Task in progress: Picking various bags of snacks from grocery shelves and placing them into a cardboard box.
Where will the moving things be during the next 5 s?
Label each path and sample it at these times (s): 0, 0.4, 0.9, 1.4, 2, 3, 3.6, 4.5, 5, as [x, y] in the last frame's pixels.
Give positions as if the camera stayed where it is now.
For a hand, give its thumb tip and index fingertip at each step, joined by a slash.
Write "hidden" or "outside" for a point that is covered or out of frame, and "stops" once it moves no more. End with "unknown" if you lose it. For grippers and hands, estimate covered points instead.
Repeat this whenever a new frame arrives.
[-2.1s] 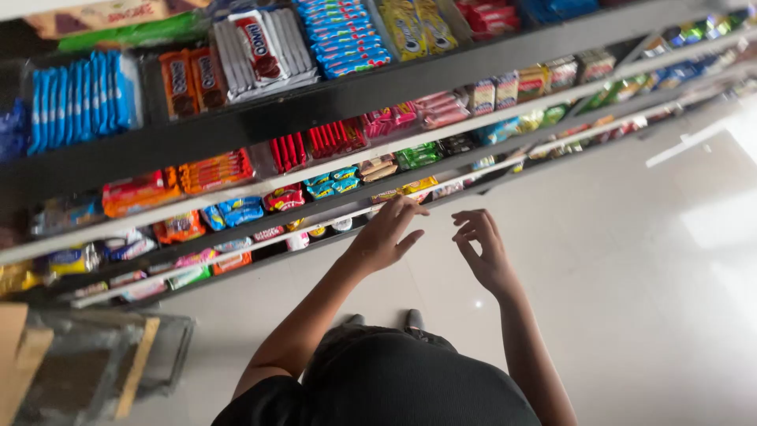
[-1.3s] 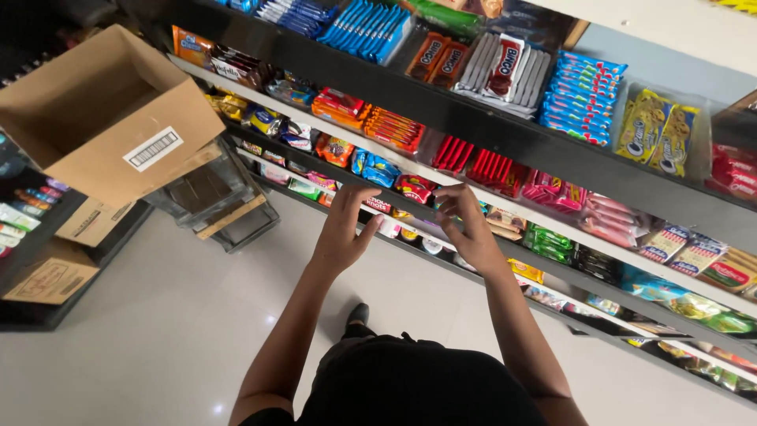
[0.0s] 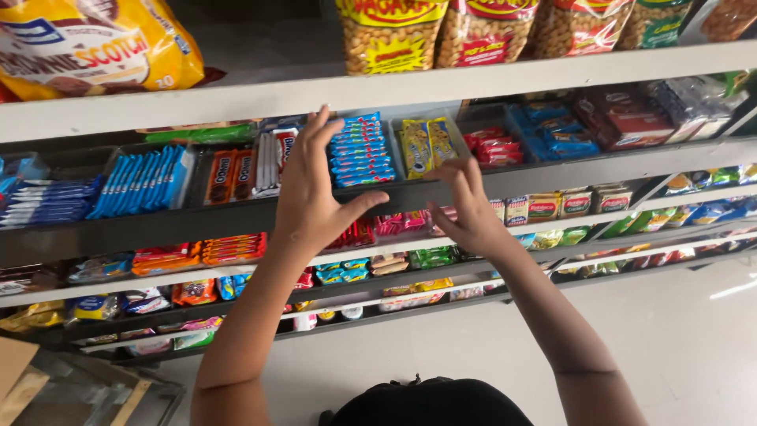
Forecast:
bunch of yellow Nagaraya nut bags: [390, 33] [390, 33] [390, 33] [400, 3] outside outside [416, 12] [496, 1] [448, 63]
bunch of yellow Nagaraya nut bags: hidden hidden outside outside outside outside outside outside [300, 67]
left hand: [389, 199]/[341, 123] [376, 106]/[292, 12] outside outside outside outside outside outside [351, 84]/[333, 74]
right hand: [429, 205]/[432, 172] [439, 111]/[473, 52] [383, 47]/outside [386, 40]/outside [404, 24]/outside [442, 23]/outside [446, 41]/outside [516, 8]/outside [470, 67]/[510, 18]

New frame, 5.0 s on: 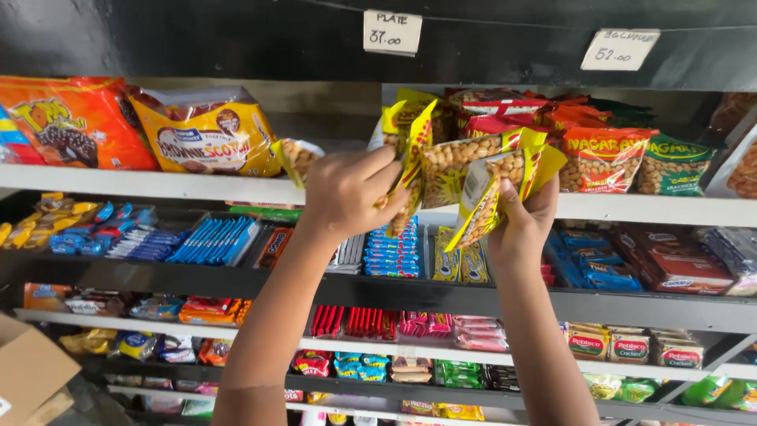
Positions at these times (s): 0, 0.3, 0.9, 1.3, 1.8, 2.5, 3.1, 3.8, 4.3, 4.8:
bunch of yellow Nagaraya nut bags: [485, 180] [413, 225] [121, 323] outside outside outside outside stops
bunch of yellow Nagaraya nut bags: [369, 162] [293, 249] outside outside outside outside outside outside stops
black smartphone: hidden hidden hidden hidden outside outside outside outside [22, 406] [158, 304]
left hand: [404, 183]/[391, 175] [328, 260]/[311, 267] [8, 418]/outside outside outside outside outside outside outside [167, 357]/[140, 299]
right hand: [503, 183]/[535, 152] [419, 229]/[439, 192] [114, 326]/[128, 284] outside outside outside outside outside [110, 363]/[108, 368] [228, 287]/[219, 285]

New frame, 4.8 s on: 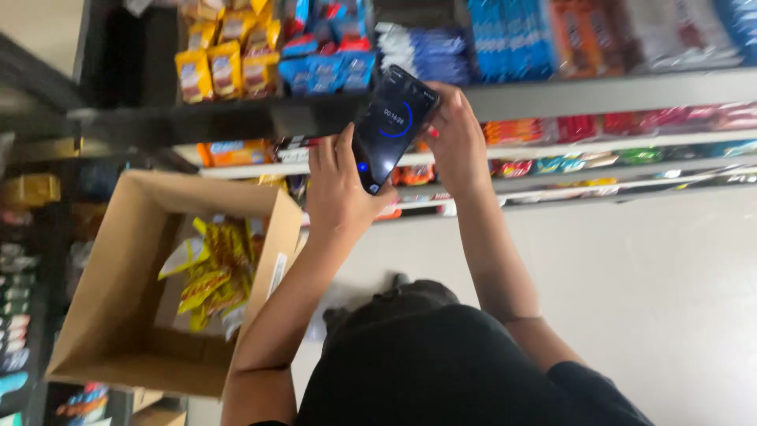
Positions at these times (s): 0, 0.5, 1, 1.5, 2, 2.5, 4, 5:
black smartphone: [390, 128] [431, 78] [440, 88] [592, 12] stops
left hand: [387, 181]/[348, 123] [455, 107]/[409, 82] [454, 132]/[410, 69] [488, 148]/[476, 116] [668, 143]/[673, 123] outside outside outside
right hand: [453, 99]/[424, 98] [460, 88]/[445, 80] [469, 72]/[469, 103] [510, 117]/[516, 101] [706, 142]/[707, 129] outside outside outside

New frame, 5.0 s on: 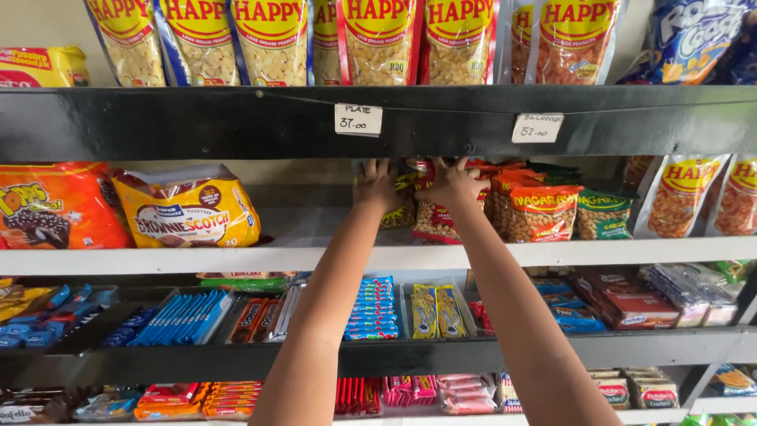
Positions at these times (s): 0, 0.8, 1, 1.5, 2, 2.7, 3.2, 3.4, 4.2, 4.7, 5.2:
bunch of red Nagaraya nut bags: [442, 211] [445, 213] [440, 206] [527, 238] [540, 244] [542, 249] [558, 258] [570, 270] [370, 345] outside outside
bunch of yellow and red Nagaraya nut bags: [396, 204] [394, 214] [390, 218] [389, 220] [409, 200] [417, 208] [412, 195] [409, 196] [235, 422] outside outside
left hand: [413, 191]/[396, 159] [416, 199]/[391, 182] [413, 197]/[398, 186] [420, 188]/[398, 185] [435, 193]/[429, 146] [441, 201]/[433, 168] [446, 188]/[444, 148] [442, 205]/[437, 168] outside outside outside
right hand: [416, 200]/[436, 153] [435, 218]/[443, 179] [439, 236]/[443, 199] [518, 252]/[562, 245] [533, 260]/[576, 244] [534, 258]/[574, 246] [548, 265]/[594, 251] [557, 276]/[606, 271] [379, 356]/[422, 331] outside outside

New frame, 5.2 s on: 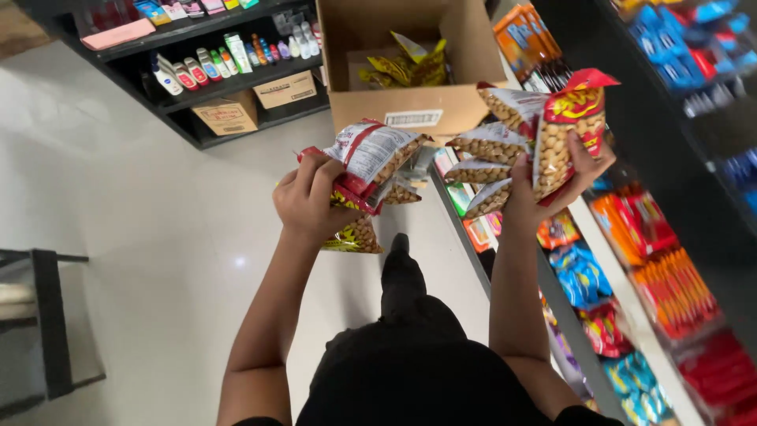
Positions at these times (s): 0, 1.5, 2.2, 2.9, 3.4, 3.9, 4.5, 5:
bunch of red Nagaraya nut bags: [538, 142] outside outside hidden hidden hidden hidden hidden
bunch of yellow and red Nagaraya nut bags: [367, 175] outside outside hidden hidden hidden hidden hidden
left hand: [362, 191]/[339, 165] [366, 35]/outside [380, 88]/[396, 56] [463, 377]/[495, 375] outside outside outside unknown
right hand: [519, 154]/[568, 134] [387, 50]/[423, 9] [418, 114]/[423, 107] [467, 411]/[476, 408] outside outside outside unknown

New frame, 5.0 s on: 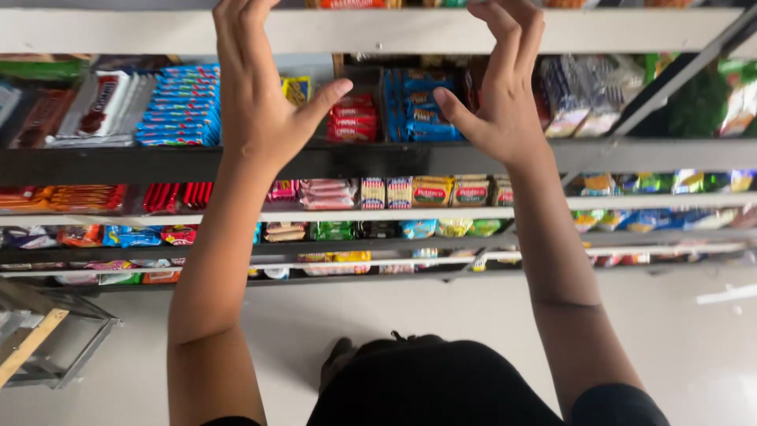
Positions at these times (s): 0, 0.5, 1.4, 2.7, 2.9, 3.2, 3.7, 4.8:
left hand: [350, 79]/outside outside outside outside outside outside outside outside
right hand: [437, 89]/[489, 11] outside outside outside outside outside outside outside

